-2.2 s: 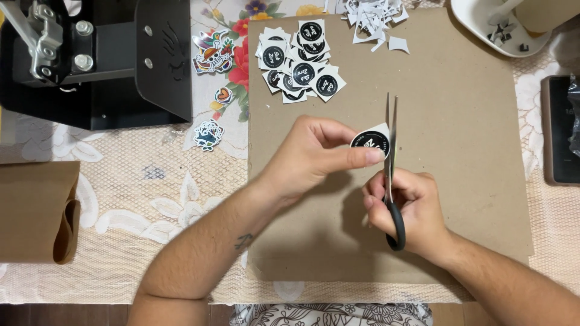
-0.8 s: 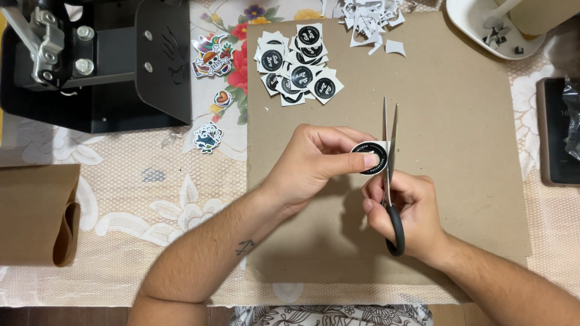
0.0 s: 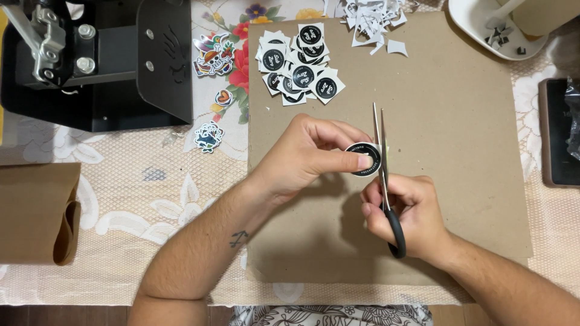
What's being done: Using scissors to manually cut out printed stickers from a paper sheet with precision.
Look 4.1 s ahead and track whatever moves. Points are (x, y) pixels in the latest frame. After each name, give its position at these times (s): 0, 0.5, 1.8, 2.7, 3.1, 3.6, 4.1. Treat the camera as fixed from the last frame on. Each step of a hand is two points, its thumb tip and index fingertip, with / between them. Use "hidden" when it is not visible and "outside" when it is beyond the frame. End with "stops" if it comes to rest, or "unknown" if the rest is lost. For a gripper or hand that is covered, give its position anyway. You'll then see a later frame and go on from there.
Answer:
round black sticker: (362, 159) (372, 151) (364, 162) (369, 153) (370, 162) (369, 163) (364, 164)
left hand: (370, 168)/(367, 159) (377, 155)/(375, 149) (369, 167)/(365, 161) (377, 156)/(376, 150) (378, 164)/(376, 158) (378, 167)/(374, 162) (372, 168)/(369, 162)

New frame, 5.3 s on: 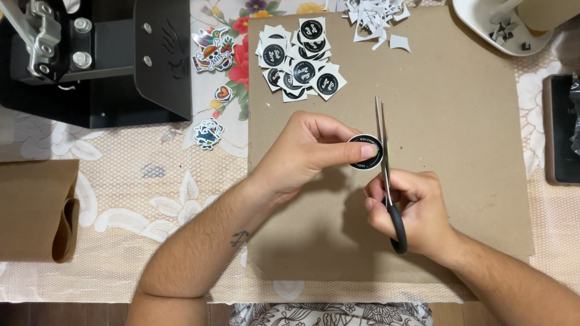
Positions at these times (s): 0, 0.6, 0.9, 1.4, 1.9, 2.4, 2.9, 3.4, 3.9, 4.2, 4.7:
black-handled scissors: (386, 184) (386, 182) (384, 183) (386, 176) (359, 191) (381, 200) (407, 251) (423, 149) (435, 151) stops
round black sticker: (364, 152) (363, 147) (360, 145) (352, 138) (256, 197) (249, 200) stops
curved white paper scrap: hidden hidden hidden (370, 159) (370, 159) (370, 159) (370, 159) (370, 159) (370, 159) (370, 168) (326, 185)
thin white paper sliver: hidden hidden hidden hidden hidden (345, 150) (364, 163) (343, 187) (329, 189) (321, 178) (319, 183)
left hand: (369, 157)/(367, 148) (368, 150)/(367, 141) (369, 145)/(367, 136) (359, 139)/(354, 129) (273, 189)/(266, 187) (346, 170)/(343, 132) (359, 163)/(355, 151) (339, 187)/(335, 166) (323, 192)/(318, 178) (315, 178)/(314, 166) (316, 179)/(318, 165)
right hand: (359, 200)/(373, 207) (361, 201)/(373, 207) (362, 202)/(372, 207) (364, 194)/(375, 202) (361, 187)/(373, 195) (383, 196)/(399, 190) (432, 204)/(376, 198) (425, 165)/(419, 134) (384, 170)/(384, 152) (383, 165)/(385, 164) (336, 188)/(329, 181)

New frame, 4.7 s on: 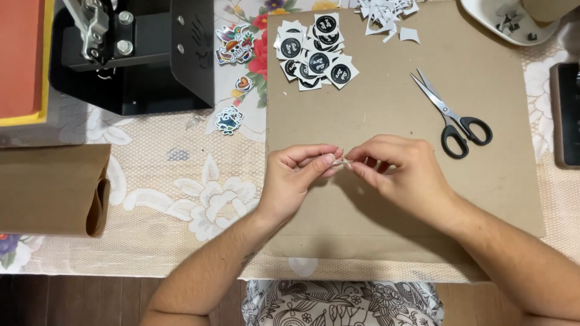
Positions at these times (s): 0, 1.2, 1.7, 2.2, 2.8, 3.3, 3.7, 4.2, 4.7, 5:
black-handled scissors: (447, 111) (447, 111) (447, 111) (447, 111) (447, 111) (447, 111) (447, 111) (447, 111) (447, 111) (440, 100)
curved white paper scrap: (343, 162) (346, 155) (347, 165) (342, 157) (354, 161) (389, 66) (407, 16) hidden hidden hidden
left hand: (333, 157)/(334, 146) (336, 163)/(325, 143) (330, 167)/(329, 166) (331, 161)/(328, 166) (337, 167)/(335, 172) (340, 168)/(338, 164) (335, 164)/(335, 166) (329, 162)/(330, 161) (322, 156)/(321, 156) (318, 152)/(317, 153)
right hand: (352, 165)/(346, 157) (364, 167)/(361, 150) (365, 183)/(355, 166) (364, 171)/(366, 157) (380, 148)/(383, 148) (394, 100)/(396, 99) (413, 11)/(408, 8) (367, 201)/(338, 153) (369, 179)/(351, 128) (428, 110)/(432, 79)

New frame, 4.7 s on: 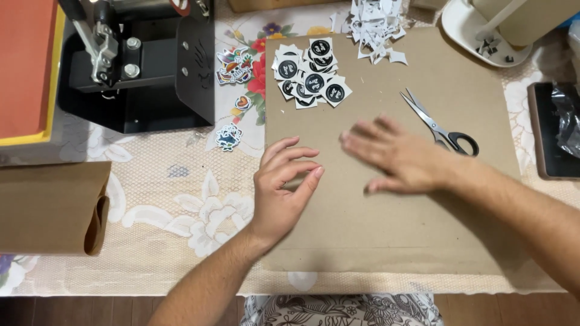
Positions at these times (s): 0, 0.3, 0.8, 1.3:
black-handled scissors: (433, 126) (430, 114) (453, 130) (345, 190)
left hand: (321, 167)/(320, 167) (316, 163)/(316, 165) (328, 170)/(328, 170) (347, 186)/(347, 175)
right hand: (366, 189)/(347, 141) (419, 123)/(422, 94) (452, 153)/(456, 120) (359, 198)/(356, 164)

